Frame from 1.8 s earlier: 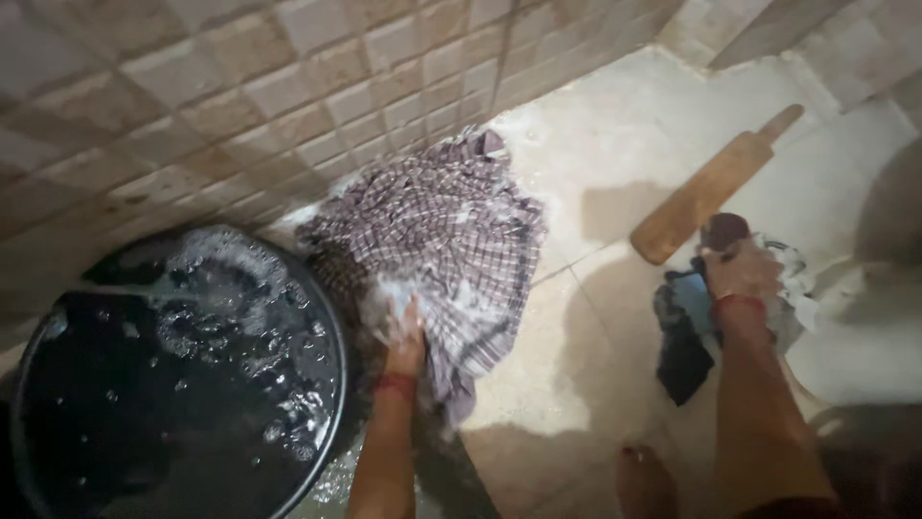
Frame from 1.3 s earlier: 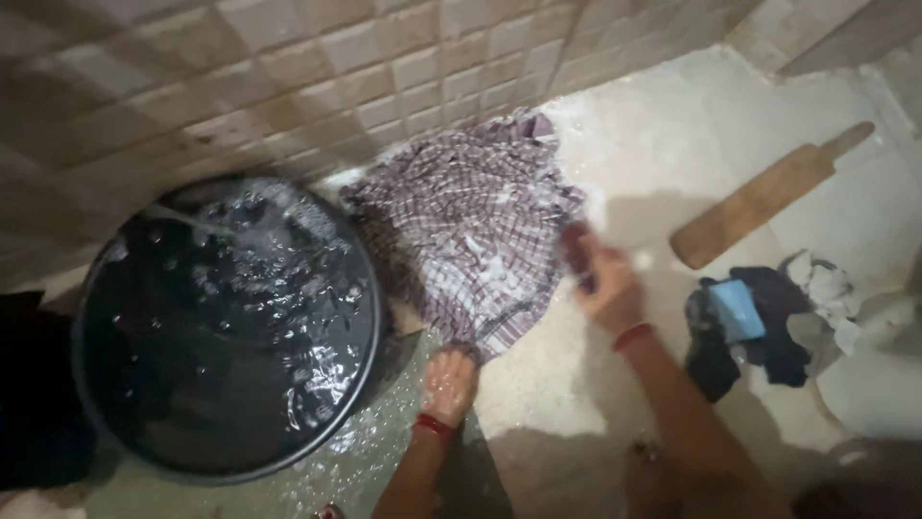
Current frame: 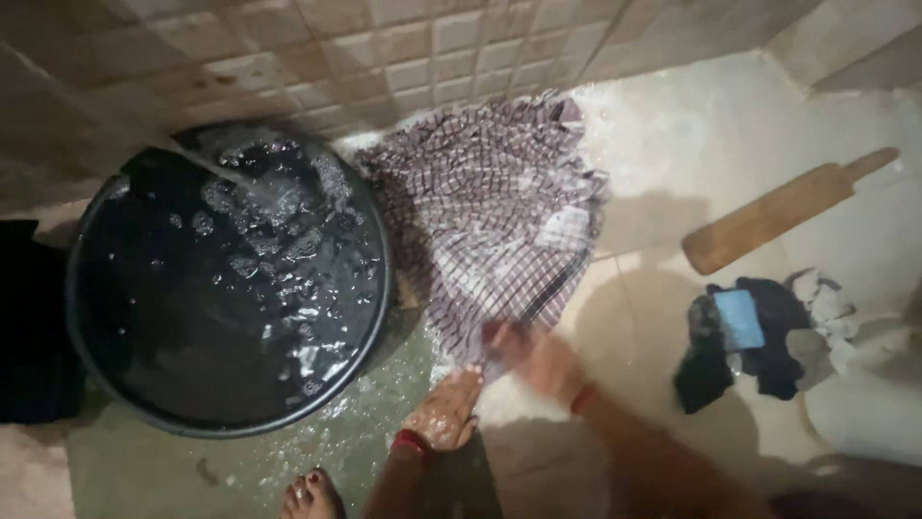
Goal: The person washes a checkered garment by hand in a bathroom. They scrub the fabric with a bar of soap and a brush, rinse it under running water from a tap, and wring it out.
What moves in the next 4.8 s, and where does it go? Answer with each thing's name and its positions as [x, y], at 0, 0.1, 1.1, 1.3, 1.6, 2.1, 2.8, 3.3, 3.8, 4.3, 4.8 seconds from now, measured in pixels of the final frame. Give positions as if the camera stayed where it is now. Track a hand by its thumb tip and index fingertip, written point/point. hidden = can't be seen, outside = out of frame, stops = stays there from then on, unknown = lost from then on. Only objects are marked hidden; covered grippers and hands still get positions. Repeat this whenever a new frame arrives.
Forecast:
purple and white checkered cloth: [487, 223] [484, 225] [484, 228] [491, 225] [484, 224] [487, 239] [496, 234] [491, 244] [491, 240] [492, 240] [484, 244]
maroon scrub brush: [507, 340] [592, 239] [548, 231] [484, 369] [532, 224] [476, 226] [568, 262] [538, 219] [523, 212] [497, 211] [480, 208]
left hand: [472, 420]/[477, 379] [477, 419]/[481, 376] [475, 421]/[479, 380] [474, 420]/[478, 380] [476, 419]/[480, 376] [475, 388]/[480, 381] [505, 381]/[510, 370] [482, 431]/[491, 419] [489, 439]/[499, 412] [494, 443]/[501, 419] [507, 425]/[510, 403]
right hand: [533, 323]/[519, 299] [575, 250]/[585, 219] [533, 266]/[537, 224] [495, 344]/[491, 327] [515, 271]/[516, 228] [471, 250]/[461, 205] [552, 281]/[555, 234] [510, 251]/[527, 230] [499, 245]/[508, 215] [476, 254]/[494, 219] [475, 235]/[467, 188]

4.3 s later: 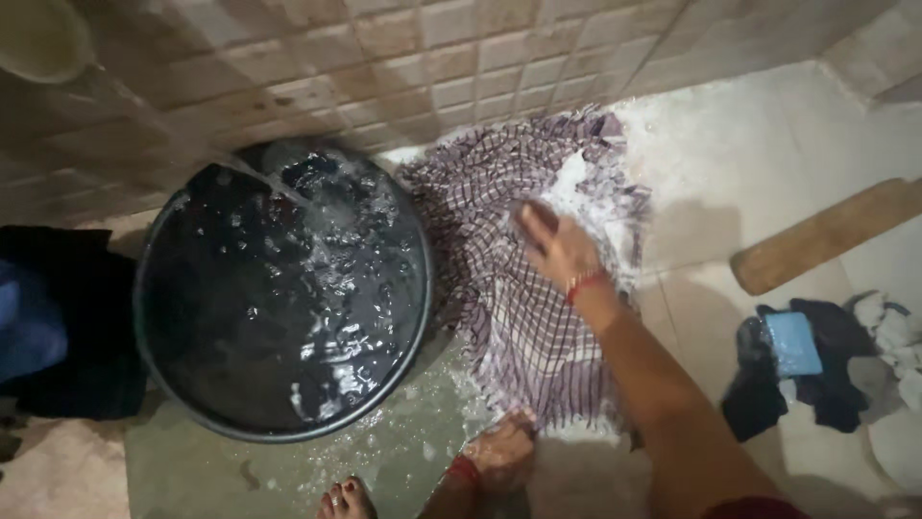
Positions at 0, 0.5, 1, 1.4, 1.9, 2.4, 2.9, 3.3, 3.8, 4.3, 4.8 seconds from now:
maroon scrub brush: [537, 228] [518, 226] [597, 271] [596, 268] [589, 330] [563, 285] [569, 290] [608, 281] [580, 294] [618, 238] [616, 301]
left hand: [527, 465]/[533, 440] [540, 447]/[543, 424] [545, 399]/[542, 368] [494, 401]/[495, 378] [513, 365]/[517, 334] [496, 378]/[500, 358] [470, 422]/[480, 389] [473, 421]/[479, 389] [473, 419]/[481, 386] [492, 375]/[509, 351] [505, 412]/[511, 402]
right hand: [514, 271]/[531, 238] [512, 254]/[505, 207] [591, 296]/[589, 252] [588, 288]/[586, 246] [593, 348]/[564, 325] [532, 318]/[542, 274] [554, 308]/[566, 283] [577, 307]/[595, 284] [577, 301]/[585, 267] [607, 258]/[620, 207] [609, 327]/[615, 276]

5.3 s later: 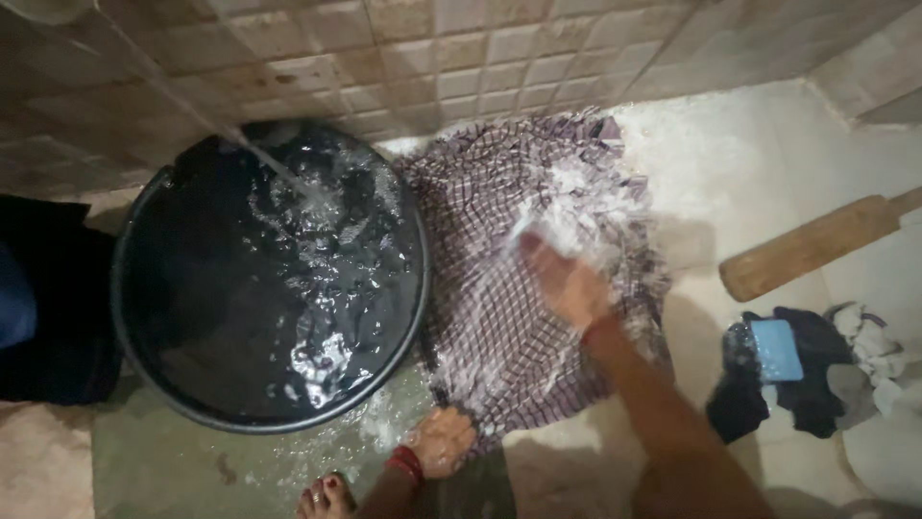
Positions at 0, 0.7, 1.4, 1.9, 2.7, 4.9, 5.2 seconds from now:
purple and white checkered cloth: [526, 274] [534, 281] [535, 272] [540, 276] [528, 272] [494, 295] [496, 287]
maroon scrub brush: [537, 255] [470, 342] [472, 246] [471, 224] [502, 359] [541, 231] [492, 366]
left hand: [459, 458]/[463, 443] [461, 460]/[466, 442] [465, 463]/[468, 446] [464, 462]/[468, 445] [461, 454]/[461, 441] [487, 450]/[486, 445] [490, 437]/[487, 437]
right hand: [534, 289]/[539, 267] [474, 337]/[469, 323] [466, 269]/[478, 248] [453, 264]/[464, 247] [521, 349]/[505, 316] [547, 237]/[532, 213] [482, 378]/[472, 339]

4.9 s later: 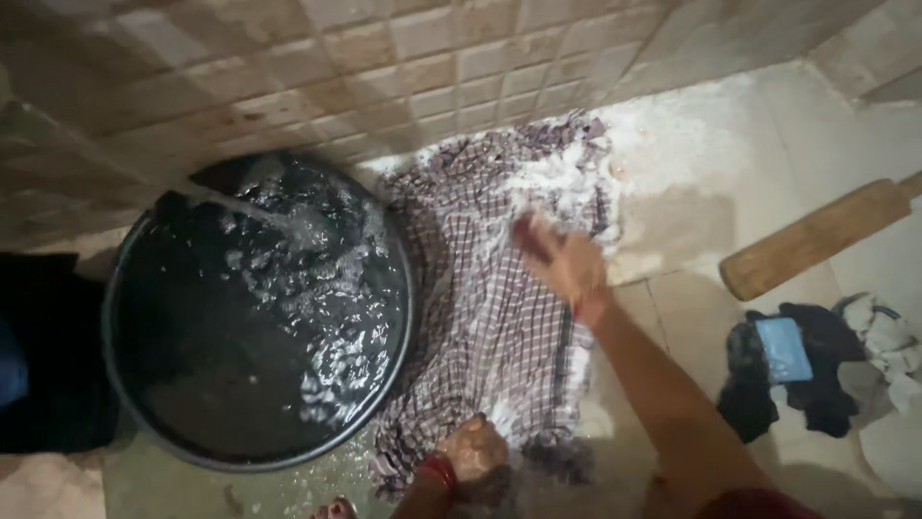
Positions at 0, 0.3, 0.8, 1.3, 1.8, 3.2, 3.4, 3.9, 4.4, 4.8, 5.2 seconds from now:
purple and white checkered cloth: [493, 303] [495, 295] [503, 309] [488, 304] [518, 308] [529, 309] [538, 308] [538, 312] [549, 310] stops
maroon scrub brush: [534, 239] [491, 387] [508, 398] [525, 255] [547, 318] [498, 226] [445, 408] [560, 292] [589, 270] [590, 263] [573, 271]
left hand: [495, 465]/[493, 459] [497, 451]/[494, 451] [507, 454]/[496, 454] [516, 410]/[516, 382] [486, 427]/[479, 409] [485, 462]/[478, 445] [484, 468]/[476, 451] [498, 434]/[494, 426] [349, 319]/[356, 312] [507, 309]/[500, 282] [481, 382]/[488, 368]
right hand: [542, 244]/[524, 222] [481, 400]/[469, 359] [505, 406]/[492, 359] [526, 285]/[522, 235] [530, 355]/[540, 313] [476, 250]/[486, 232] [444, 336]/[471, 333] [545, 313]/[551, 266] [576, 295]/[588, 251] [575, 294]/[581, 249] [544, 306]/[561, 255]

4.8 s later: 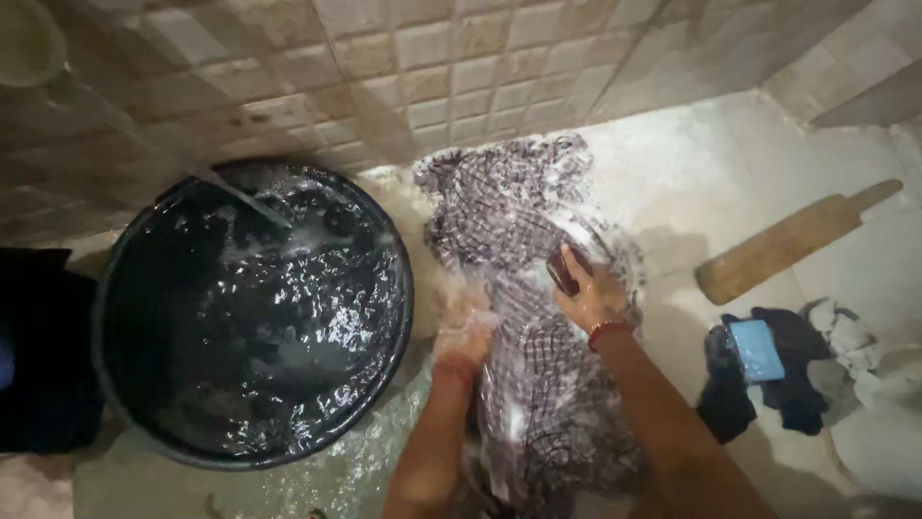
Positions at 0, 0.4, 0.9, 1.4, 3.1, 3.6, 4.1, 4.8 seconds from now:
purple and white checkered cloth: [533, 317] [537, 321] [526, 325] [522, 325] [504, 318] [507, 326] [508, 328] [507, 369]
maroon scrub brush: [571, 271] [554, 278] [516, 248] [479, 281] [565, 244] [534, 287] [581, 273] [585, 335]
left hand: [492, 316]/[485, 290] [466, 388]/[473, 375] [438, 449]/[433, 440] [439, 453]/[434, 441] [445, 446]/[442, 432] [447, 447]/[442, 434] [453, 442]/[447, 425] [456, 515]/[448, 487]
right hand: [557, 302]/[562, 258] [527, 312]/[542, 263] [507, 288]/[511, 250] [480, 305]/[493, 288] [549, 274]/[563, 232] [532, 315]/[533, 278] [569, 303]/[593, 249] [570, 360]/[579, 311]

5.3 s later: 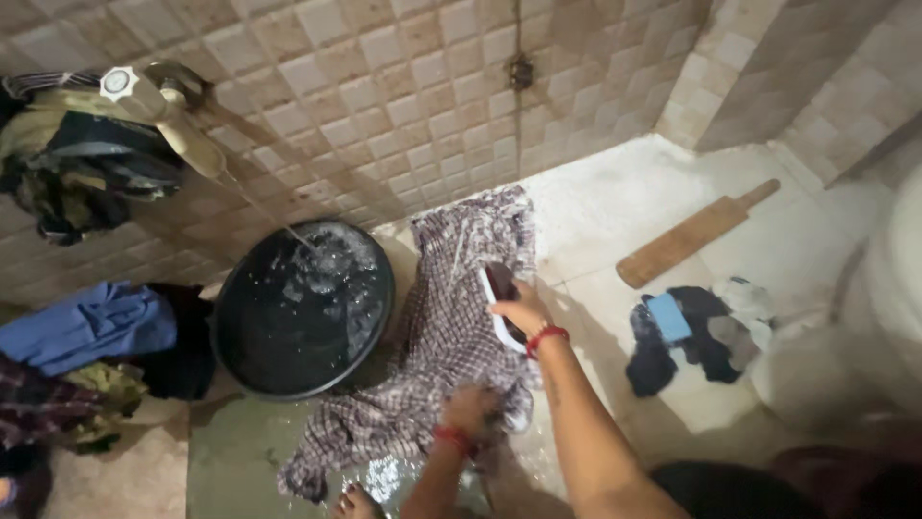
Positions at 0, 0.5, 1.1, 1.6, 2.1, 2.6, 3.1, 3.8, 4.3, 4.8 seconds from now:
purple and white checkered cloth: [449, 346] [438, 322] [437, 325] [453, 335] [459, 339] [458, 340] [450, 333] [462, 339] [459, 348] [463, 348]
maroon scrub brush: [506, 304] [468, 311] [493, 298] [458, 332] [479, 265] [490, 253] [483, 249] [530, 273] [494, 246] [490, 251]
left hand: [484, 422]/[487, 393] [370, 373]/[371, 376] [468, 353]/[465, 339] [483, 426]/[482, 419] [486, 434]/[486, 426] [488, 436]/[487, 428] [484, 426]/[479, 422] [473, 378]/[467, 379] [450, 427]/[446, 423] [452, 422]/[446, 418]
right hand: [492, 309]/[508, 281] [482, 335]/[482, 286] [480, 318]/[492, 276] [457, 329]/[468, 318] [474, 278]/[482, 273] [481, 274]/[492, 259] [474, 266]/[479, 249] [523, 294]/[528, 259] [491, 266]/[490, 239] [482, 277]/[481, 251]

